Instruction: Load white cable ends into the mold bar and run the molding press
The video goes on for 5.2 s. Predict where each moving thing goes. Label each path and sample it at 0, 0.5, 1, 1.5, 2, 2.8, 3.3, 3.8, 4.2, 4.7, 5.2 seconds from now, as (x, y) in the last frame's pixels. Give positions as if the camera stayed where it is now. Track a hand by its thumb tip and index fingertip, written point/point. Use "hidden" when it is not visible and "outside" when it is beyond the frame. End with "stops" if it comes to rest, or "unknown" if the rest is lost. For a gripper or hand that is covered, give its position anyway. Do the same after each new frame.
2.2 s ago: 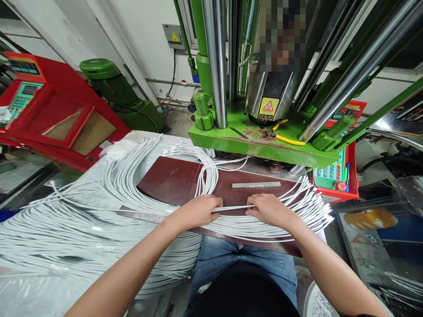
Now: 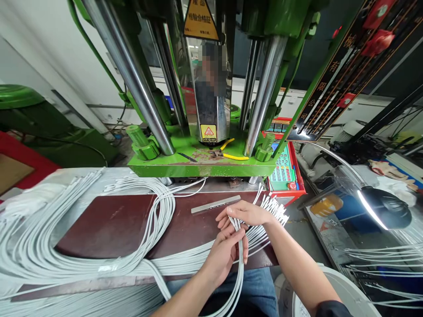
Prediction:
metal mold bar: (215, 204) (210, 206) (220, 213) (223, 213) (222, 215) (224, 212) (226, 213) (224, 214) (224, 214) (224, 213) (226, 211)
bunch of four white cables: (241, 260) (214, 272) (215, 273) (217, 272) (217, 275) (224, 269) (218, 272) stops
left hand: (243, 226)/(248, 230) (215, 240)/(220, 241) (219, 232)/(220, 243) (231, 232)/(226, 245) (232, 233)/(225, 248) (226, 228)/(226, 238) (223, 231)/(223, 238) (226, 231)/(223, 242) (225, 231)/(222, 242) (226, 228)/(223, 239) (217, 225)/(218, 231)
right hand: (226, 209)/(217, 220) (209, 211)/(213, 203) (212, 205)/(207, 202) (218, 207)/(210, 203) (216, 209)/(208, 204) (218, 206)/(210, 202) (219, 206)/(211, 204) (218, 208)/(210, 205) (217, 208)/(210, 204) (217, 207)/(209, 204) (220, 205)/(212, 202)

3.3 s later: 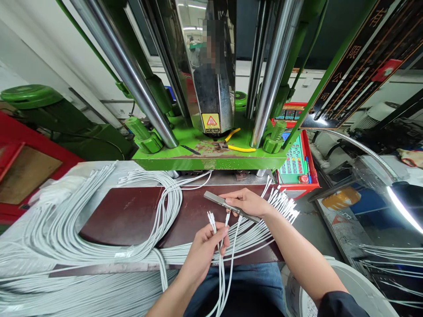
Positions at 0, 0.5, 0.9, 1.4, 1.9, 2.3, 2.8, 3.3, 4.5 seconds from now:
metal mold bar: (231, 207) (230, 208) (230, 208) (229, 208) (232, 205) (230, 210) (232, 206) (231, 206) (220, 204)
bunch of four white cables: (223, 266) (222, 264) (222, 263) (223, 262) (223, 261) (224, 259) (225, 258) (225, 258) (232, 246)
left hand: (228, 226)/(228, 233) (232, 227)/(229, 237) (230, 226)/(227, 237) (231, 223)/(229, 234) (223, 220)/(224, 226) (223, 220)/(225, 226) (216, 218)/(219, 222) (217, 218)/(220, 224) (198, 199)/(200, 201)
right hand: (224, 201)/(216, 198) (222, 203)/(215, 199) (222, 203)/(215, 198) (222, 202)/(215, 198) (225, 200)/(218, 196) (224, 203)/(216, 198) (227, 200)/(219, 197) (225, 201)/(217, 198) (221, 209)/(212, 201)

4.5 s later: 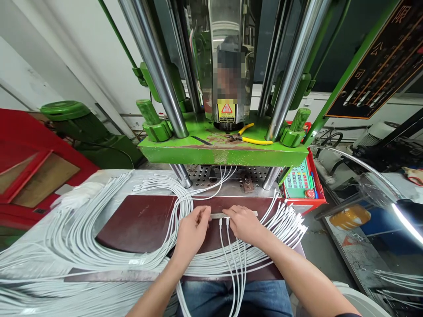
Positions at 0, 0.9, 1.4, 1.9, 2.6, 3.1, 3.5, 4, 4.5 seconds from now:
metal mold bar: hidden hidden hidden (222, 181) (231, 236) (231, 236) (232, 238) (236, 244) (239, 245)
bunch of four white cables: (235, 264) (247, 269) stops
bunch of four white cables: (217, 185) (232, 204) (224, 205) (236, 229) (244, 290) (244, 292) (245, 296) (246, 301) (247, 301)
left hand: (212, 208)/(213, 211) (241, 176)/(245, 180) (230, 176)/(236, 176) (242, 215)/(252, 222) (220, 219)/(228, 226) (224, 222)/(231, 228) (223, 222)/(231, 226) (230, 228)/(238, 231) (233, 229)/(241, 231)

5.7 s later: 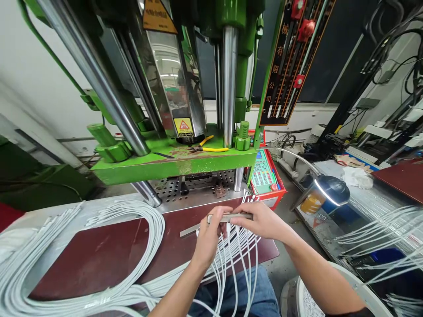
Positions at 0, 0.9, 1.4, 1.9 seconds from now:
metal mold bar: (195, 228) (195, 228) (194, 224) (205, 214)
metal mold bar: (230, 217) (187, 212) (190, 205) (201, 207)
bunch of four white cables: (219, 269) (219, 269) (216, 261) (217, 256)
bunch of four white cables: (241, 267) outside hidden hidden
left hand: (224, 211)/(234, 212) (31, 204)/(67, 213) (180, 232)/(178, 233) (185, 221)/(187, 217)
right hand: (232, 218)/(231, 218) (196, 214)/(196, 208) (193, 209)/(194, 202) (225, 213)/(218, 210)

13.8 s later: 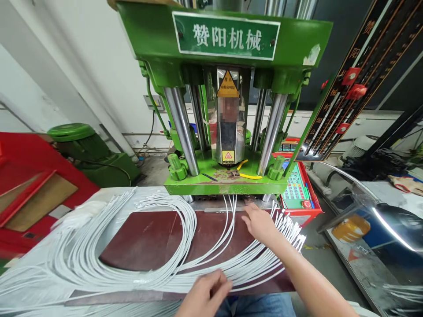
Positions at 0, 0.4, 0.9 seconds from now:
left hand: (229, 271)/(224, 285) (226, 237)/(225, 235) (228, 239)/(230, 238)
right hand: (245, 219)/(243, 216) (241, 214)/(237, 203) (245, 217)/(241, 211)

